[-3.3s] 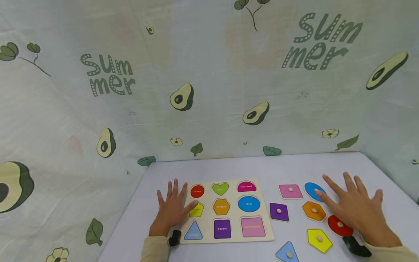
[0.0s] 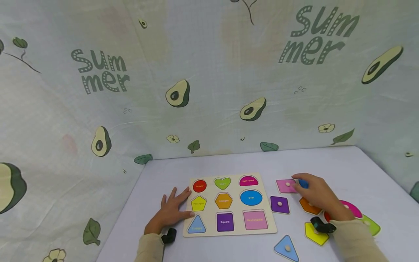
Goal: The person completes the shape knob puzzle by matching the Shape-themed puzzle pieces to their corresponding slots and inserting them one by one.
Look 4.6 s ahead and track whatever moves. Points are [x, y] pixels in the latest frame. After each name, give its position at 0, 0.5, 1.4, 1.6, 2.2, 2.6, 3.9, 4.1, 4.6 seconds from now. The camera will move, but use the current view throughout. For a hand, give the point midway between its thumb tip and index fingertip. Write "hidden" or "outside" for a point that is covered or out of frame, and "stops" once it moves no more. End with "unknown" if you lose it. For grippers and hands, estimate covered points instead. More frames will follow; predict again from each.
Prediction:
pink rectangle puzzle piece: [287, 186] [287, 186] [287, 186] [287, 185] [285, 185] [283, 186] [273, 190] [271, 191] [267, 195]
right hand: [296, 184] [292, 188] [291, 189] [291, 187] [289, 187] [286, 186] [275, 190] [273, 191] [268, 195]

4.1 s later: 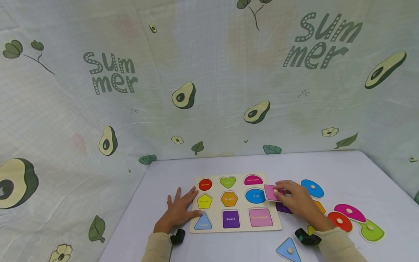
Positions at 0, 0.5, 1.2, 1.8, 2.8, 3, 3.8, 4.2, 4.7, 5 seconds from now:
pink rectangle puzzle piece: [274, 193] [270, 196] [266, 201] [263, 208] [261, 214] stops
right hand: [276, 193] [271, 197] [268, 201] [266, 208] [263, 218] [262, 218] [261, 217] [260, 216] [272, 207] [281, 202]

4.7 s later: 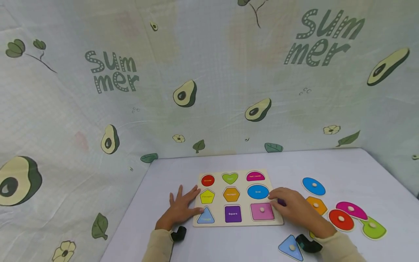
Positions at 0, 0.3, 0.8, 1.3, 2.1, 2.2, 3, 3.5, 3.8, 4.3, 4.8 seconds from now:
purple square puzzle piece: [282, 202] [282, 202] [286, 203] [287, 202] [288, 198] [287, 198] [281, 197] [273, 199] [267, 202] [264, 199] [255, 199]
right hand: [273, 205] [283, 200] [288, 199] [286, 206] [290, 202] [290, 201] [282, 198] [275, 200] [270, 203] [266, 201] [256, 201]

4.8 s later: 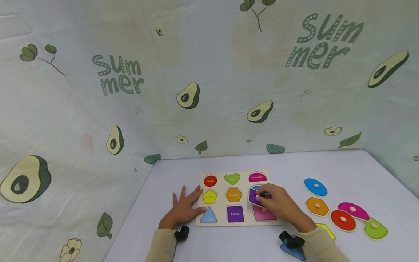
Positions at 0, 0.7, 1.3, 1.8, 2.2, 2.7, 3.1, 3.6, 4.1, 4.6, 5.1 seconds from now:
purple square puzzle piece: [257, 198] [247, 200] [241, 206] [238, 210] [239, 212] [238, 213] [237, 213] stops
right hand: [258, 201] [248, 202] [242, 209] [238, 213] [237, 215] [237, 217] [236, 217] stops

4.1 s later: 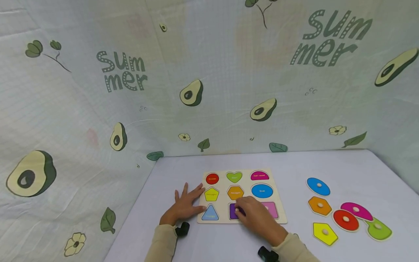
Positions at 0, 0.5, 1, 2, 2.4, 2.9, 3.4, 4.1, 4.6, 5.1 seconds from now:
light blue triangle puzzle piece: [293, 246] [293, 246] [293, 246] [293, 246] [293, 246] [293, 246] [293, 246] [294, 245] [294, 241] [294, 232]
right hand: [236, 214] [237, 214] [234, 215] [266, 208] [280, 214] [288, 228] [295, 244] [298, 252] [298, 250] [295, 237]

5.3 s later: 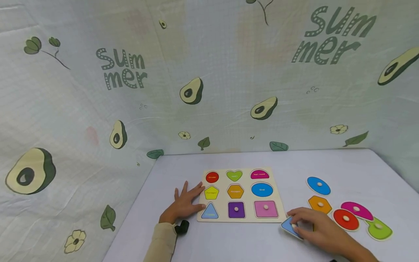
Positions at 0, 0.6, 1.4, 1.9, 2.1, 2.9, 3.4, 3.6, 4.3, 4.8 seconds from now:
light blue triangle puzzle piece: [292, 228] [283, 214] [258, 203] [249, 199] [246, 199] [235, 197] [226, 201] [221, 205] [215, 210] [212, 211]
right hand: [294, 231] [284, 218] [259, 207] [252, 203] [247, 202] [235, 200] [226, 204] [221, 208] [215, 213] [212, 214]

